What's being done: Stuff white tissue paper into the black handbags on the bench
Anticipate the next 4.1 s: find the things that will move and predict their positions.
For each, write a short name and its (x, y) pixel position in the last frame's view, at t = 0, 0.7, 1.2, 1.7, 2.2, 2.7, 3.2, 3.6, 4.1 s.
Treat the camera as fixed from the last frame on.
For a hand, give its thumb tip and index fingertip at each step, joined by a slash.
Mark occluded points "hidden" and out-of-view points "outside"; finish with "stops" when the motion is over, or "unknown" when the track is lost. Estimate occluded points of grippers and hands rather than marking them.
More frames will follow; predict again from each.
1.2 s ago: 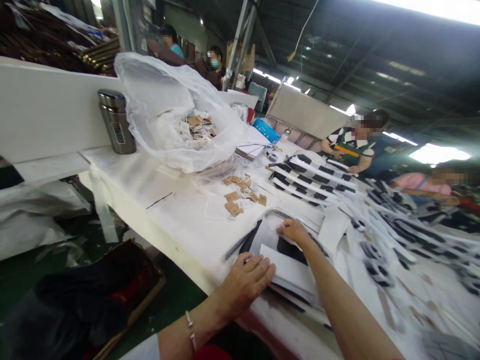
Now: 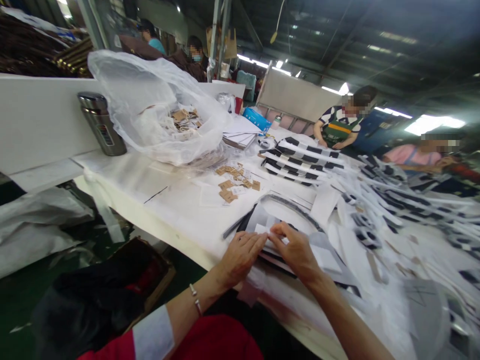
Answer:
translucent white tissue strip: (257, 220) (253, 281) (261, 278) (272, 260) (270, 248) (268, 242) (269, 241) (265, 237) (265, 229)
left hand: (256, 249)/(267, 237) (258, 252)/(268, 244) (262, 255)/(268, 247) (259, 262)/(269, 251) (270, 251)/(267, 254) (263, 242)/(264, 252) (262, 239)/(263, 246) (274, 267)/(282, 256) (269, 259)/(276, 251)
right hand: (273, 232)/(273, 231) (265, 293)/(256, 288) (275, 276)/(260, 273) (281, 263)/(269, 258) (276, 244)/(273, 251) (271, 237)/(271, 246) (271, 240)/(274, 245) (272, 240)/(273, 243) (323, 246)/(319, 245)

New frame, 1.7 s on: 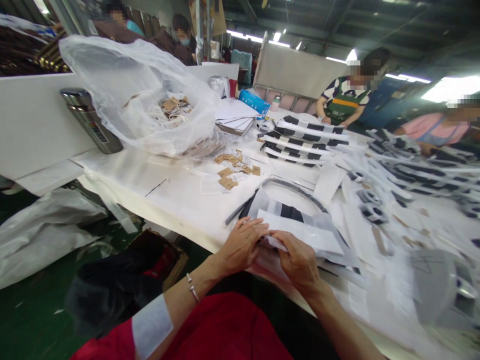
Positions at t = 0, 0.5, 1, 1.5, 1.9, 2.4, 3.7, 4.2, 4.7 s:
translucent white tissue strip: (273, 241) (271, 230) (269, 225) (270, 223) (266, 220) (265, 213) (270, 209) (265, 212) (261, 211)
left hand: (261, 244)/(270, 233) (271, 233)/(268, 236) (264, 225)/(265, 234) (263, 222)/(264, 229) (275, 248)/(282, 237) (270, 240)/(277, 233) (277, 239)/(280, 231) (274, 240)/(279, 231) (273, 241)/(277, 238)
right hand: (282, 243)/(270, 239) (276, 225)/(274, 232) (272, 220)/(272, 228) (273, 222)/(275, 227) (273, 223)/(274, 225) (324, 224)/(319, 223) outside unknown

